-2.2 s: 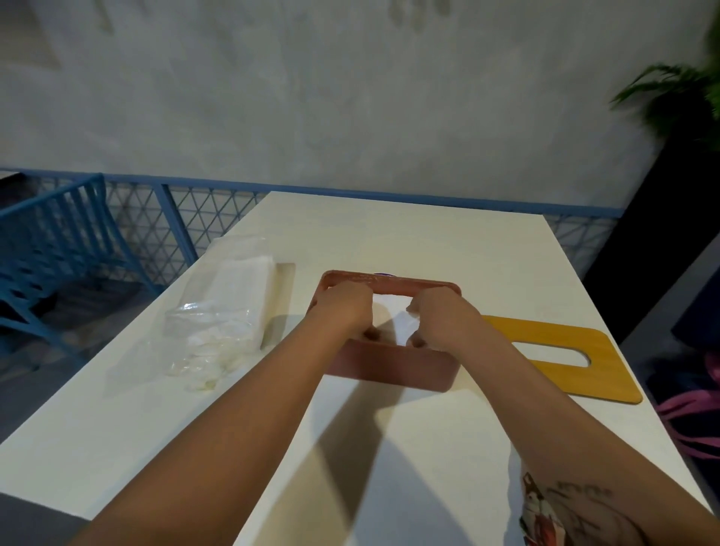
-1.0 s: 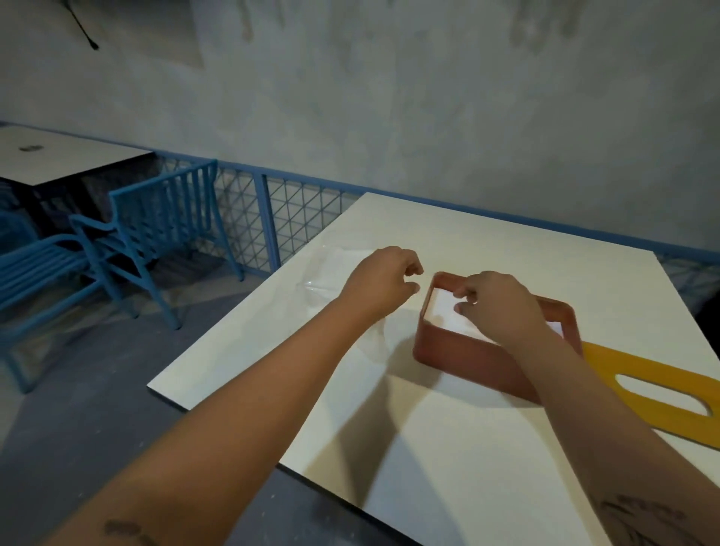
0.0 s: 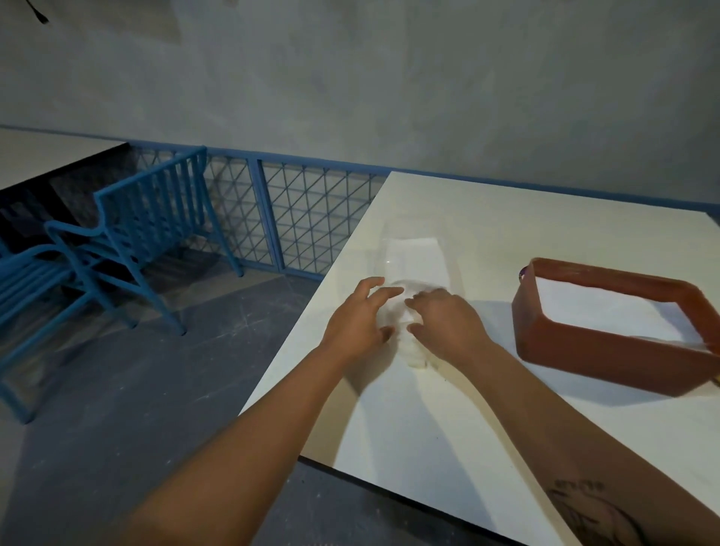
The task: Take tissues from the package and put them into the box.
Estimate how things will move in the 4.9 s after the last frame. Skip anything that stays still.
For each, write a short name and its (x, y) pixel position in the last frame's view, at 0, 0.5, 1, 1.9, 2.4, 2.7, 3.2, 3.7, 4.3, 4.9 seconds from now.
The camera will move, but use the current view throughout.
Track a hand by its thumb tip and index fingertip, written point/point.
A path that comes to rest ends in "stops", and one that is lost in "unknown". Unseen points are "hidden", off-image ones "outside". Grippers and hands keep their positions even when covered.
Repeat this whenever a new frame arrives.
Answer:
stack of white tissues: hidden (403, 306) (403, 302) (419, 306) (461, 317) (579, 358) (704, 426) (673, 410) (690, 409) (708, 299)
left hand: (390, 328)/(398, 290) (378, 330)/(400, 289) (380, 331)/(400, 288) (415, 313)/(419, 299) (421, 322)/(418, 315) (482, 337)/(466, 330) (588, 375)/(581, 364) (602, 397)/(579, 369) (614, 395)/(580, 362) (593, 282)/(577, 238)
right hand: (409, 317)/(408, 299) (425, 348)/(423, 337) (425, 339)/(422, 330) (446, 349)/(432, 329) (529, 334)/(495, 317) (627, 357)/(653, 331) (712, 412)/outside (694, 430)/(698, 384) (717, 411)/(717, 382) outside

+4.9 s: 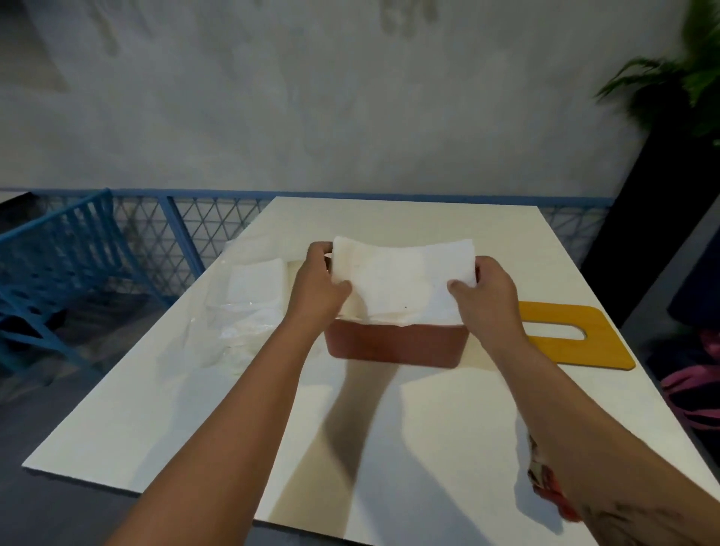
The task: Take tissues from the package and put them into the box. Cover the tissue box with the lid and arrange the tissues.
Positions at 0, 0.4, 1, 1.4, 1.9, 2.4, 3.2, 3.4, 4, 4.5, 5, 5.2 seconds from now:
stack of white tissues: (403, 283) (392, 292) (384, 293) stops
yellow slotted lid: (554, 332) (554, 332) (554, 332) (554, 332) (554, 332) (554, 332) (547, 332) (544, 332) (551, 336) (575, 319) (508, 271) (459, 269)
left hand: (346, 279)/(335, 243) (343, 285)/(356, 251) (370, 296)/(380, 280) (380, 317)/(378, 296) (374, 302)/(380, 300) (432, 257)/(431, 245) (528, 321)/(507, 309) (526, 326)/(499, 311) (530, 320)/(499, 308) (554, 297)/(517, 285) (465, 241)/(435, 234) (401, 242)/(381, 239)
right hand: (455, 278)/(456, 268) (438, 290)/(454, 256) (402, 296)/(405, 279) (405, 324)/(416, 293) (415, 320)/(422, 303) (497, 271)/(495, 264) (585, 326)/(599, 320) (579, 328)/(597, 322) (606, 327)/(610, 319) (612, 314)/(636, 316) (547, 261)/(577, 262) (494, 257)/(522, 256)

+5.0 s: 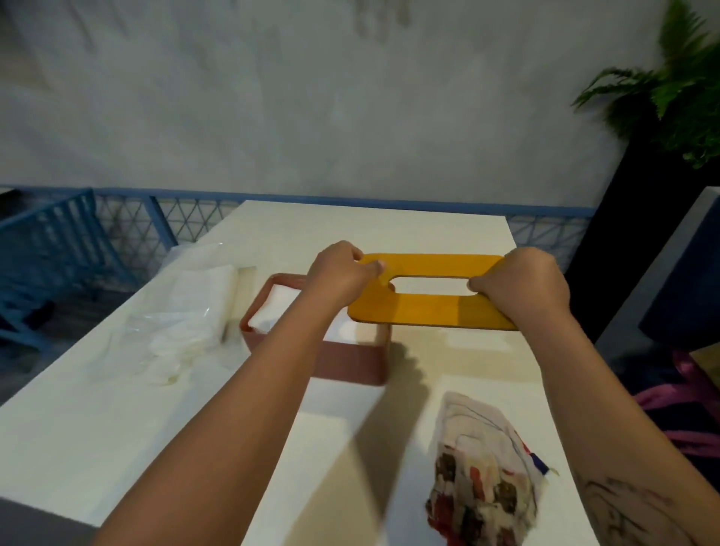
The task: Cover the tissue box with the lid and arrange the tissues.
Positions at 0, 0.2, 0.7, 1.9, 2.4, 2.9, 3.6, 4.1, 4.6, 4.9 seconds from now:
stack of white tissues: (283, 310) (283, 310) (283, 310) (283, 310) (283, 310) (283, 310) (283, 310) (283, 310) (283, 310) (281, 293)
yellow slotted lid: (434, 288) (382, 284) (327, 294) (320, 299) (321, 303) (321, 305) stops
left hand: (383, 257)/(361, 248) (322, 256)/(308, 252) (271, 277)/(265, 266) (291, 288)/(280, 267) (296, 294)/(283, 268) (298, 295)/(283, 268) (297, 296)/(279, 267) stops
right hand: (470, 279)/(501, 282) (418, 273)/(447, 273) (363, 282)/(391, 278) (357, 290)/(394, 264) (359, 286)/(383, 302) (365, 292)/(389, 296) (330, 295)/(325, 289) (304, 307)/(306, 308) (306, 307)/(310, 311) (319, 307)/(318, 307)

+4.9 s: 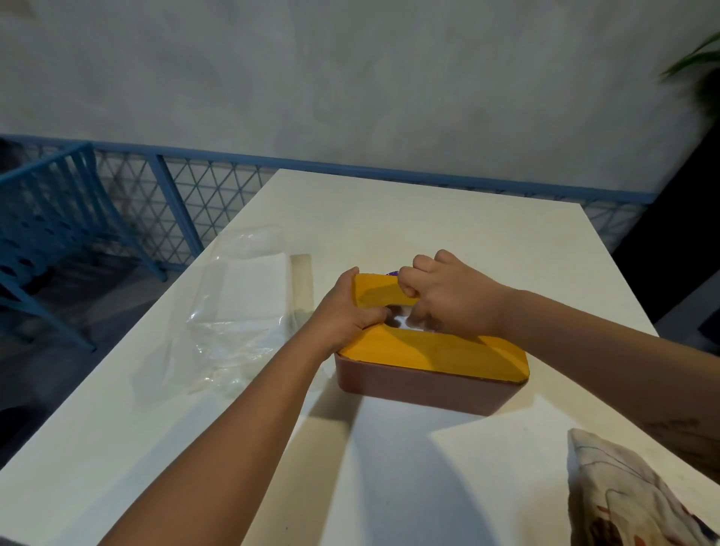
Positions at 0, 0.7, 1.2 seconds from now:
stack of white tissues: (406, 319) (416, 321) (424, 321)
right hand: (418, 320)/(415, 320) (409, 309)/(414, 317) (432, 288)/(433, 300)

